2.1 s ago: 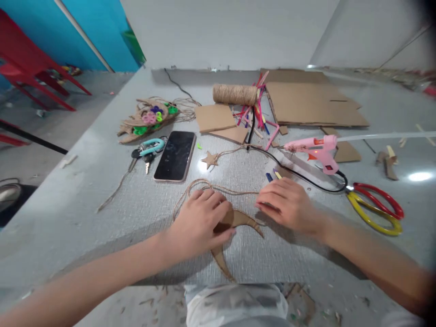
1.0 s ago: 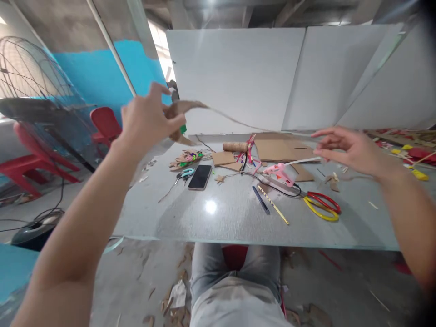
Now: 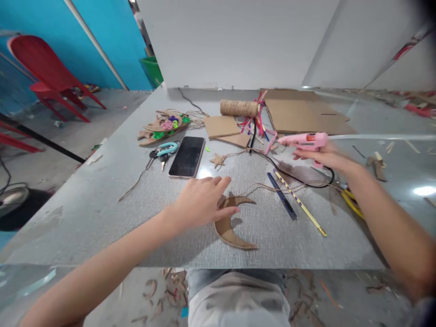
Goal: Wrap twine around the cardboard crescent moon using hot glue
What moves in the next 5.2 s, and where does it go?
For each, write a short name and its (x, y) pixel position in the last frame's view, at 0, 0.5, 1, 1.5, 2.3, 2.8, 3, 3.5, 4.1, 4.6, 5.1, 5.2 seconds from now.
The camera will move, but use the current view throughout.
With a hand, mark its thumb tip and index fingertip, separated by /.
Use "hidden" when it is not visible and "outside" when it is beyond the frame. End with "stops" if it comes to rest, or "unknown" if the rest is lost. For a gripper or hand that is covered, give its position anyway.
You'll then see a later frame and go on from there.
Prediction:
cardboard crescent moon: (222, 221) (216, 219) stops
pink hot glue gun: (299, 174) (281, 204) (276, 208) (273, 210) (272, 210) (272, 211) (272, 211) (272, 211) (279, 209) stops

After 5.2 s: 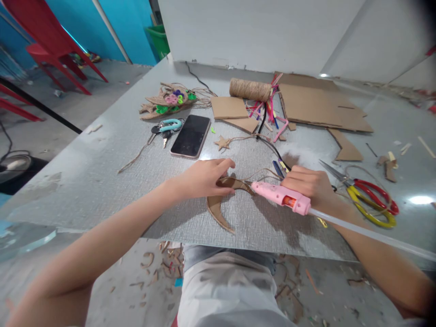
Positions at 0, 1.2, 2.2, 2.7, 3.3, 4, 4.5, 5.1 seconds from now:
cardboard crescent moon: (215, 200) (214, 200) (214, 202) (214, 203) (218, 208) (224, 211) stops
length of jute twine: (268, 173) (268, 173) (268, 173) (268, 173) (268, 173) (251, 184) (251, 186) (251, 188)
pink hot glue gun: (282, 197) (284, 198) (336, 142) (315, 142) (320, 142) stops
left hand: (233, 191)/(231, 171) (232, 191)/(231, 171) (234, 190)/(233, 174) (233, 189)/(235, 178) (233, 192)/(239, 179) (241, 191)/(241, 185) stops
right hand: (281, 187)/(290, 196) (283, 189)/(293, 198) (318, 155)/(327, 150) (308, 152)/(315, 150) (299, 159)/(297, 154) (257, 185)/(250, 184) (257, 185)/(252, 188) (255, 189)/(252, 189)

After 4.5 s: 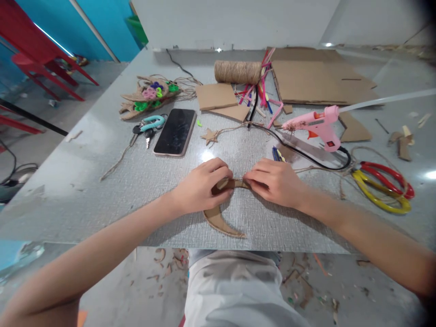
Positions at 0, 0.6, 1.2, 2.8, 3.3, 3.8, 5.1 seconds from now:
length of jute twine: (243, 180) (243, 182) (243, 183) (268, 176) (263, 174) stops
pink hot glue gun: (316, 124) (316, 124) (316, 124) (316, 124) (314, 122) hidden (280, 194)
right hand: (249, 179)/(244, 182) (246, 184)/(244, 184) (248, 185)/(246, 186) (269, 168)/(272, 166) (315, 138)/(322, 127) unknown

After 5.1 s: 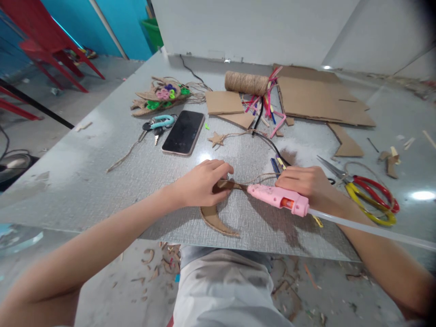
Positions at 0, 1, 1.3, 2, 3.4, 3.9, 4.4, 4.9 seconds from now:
pink hot glue gun: (280, 198) (283, 199) (284, 200) (286, 199) (290, 200) (314, 175) (326, 134) (325, 137)
right hand: (277, 191)/(282, 194) (280, 190)/(288, 196) (282, 190)/(290, 197) (282, 191)/(289, 196) (285, 192)/(299, 199) (300, 181)/(300, 175) (317, 140)/(321, 148) (325, 146)/(336, 161)

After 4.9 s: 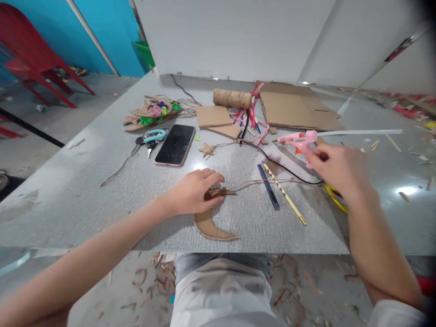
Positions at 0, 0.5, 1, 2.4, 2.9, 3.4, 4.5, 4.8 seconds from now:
cardboard crescent moon: (203, 216) (205, 222) (208, 223) (207, 223) (207, 223) (205, 221) (224, 187) (222, 185)
length of jute twine: (259, 182) (238, 189) (235, 195) (236, 196) (236, 195) (249, 190) (284, 181) (282, 179)
left hand: (221, 196)/(221, 186) (221, 199)/(222, 191) (225, 198)/(221, 195) (224, 198)/(226, 198) (224, 198)/(226, 198) (221, 196)/(229, 183) (238, 175)/(233, 166) (235, 172)/(232, 163)
right hand: (301, 151)/(313, 164) (243, 190)/(238, 186) (241, 197)/(237, 196) (243, 196)/(237, 197) (243, 198)/(238, 198) (243, 206)/(239, 186) (345, 201)/(341, 191) unknown

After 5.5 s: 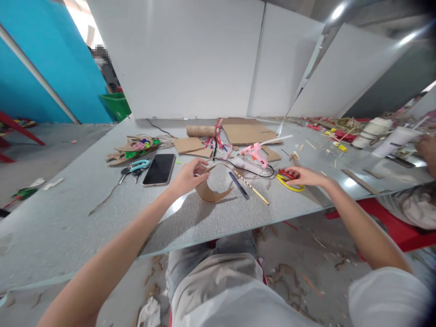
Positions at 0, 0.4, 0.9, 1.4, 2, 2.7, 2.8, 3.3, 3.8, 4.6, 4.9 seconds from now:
cardboard crescent moon: (202, 187) (203, 186) (202, 186) (188, 178) (177, 174) (186, 183) (186, 183) (184, 183) (183, 185) (182, 189) (182, 191)
length of jute twine: (242, 173) (242, 171) (242, 170) (232, 165) (218, 165) (221, 172) (220, 172) (220, 173) stops
red and yellow scissors: (289, 178) (293, 177) (324, 185) (281, 182) (234, 172) (232, 171) (232, 171) (232, 171) (233, 172) stops
left hand: (210, 174)/(208, 167) (210, 174)/(207, 165) (211, 174)/(207, 165) (197, 159)/(193, 155) (183, 151)/(179, 148) (199, 162)/(195, 161) (198, 162)/(195, 161) (198, 162)/(195, 161) (198, 164)/(195, 161) (200, 168)/(197, 164) (200, 171)/(199, 166)
right hand: (286, 183)/(285, 176) (292, 181)/(295, 178) (330, 188)/(328, 188) (271, 192)/(266, 185) (226, 178)/(227, 168) (225, 181)/(227, 165) (225, 180)/(227, 164) (225, 179)/(227, 165) (225, 181)/(228, 169) stops

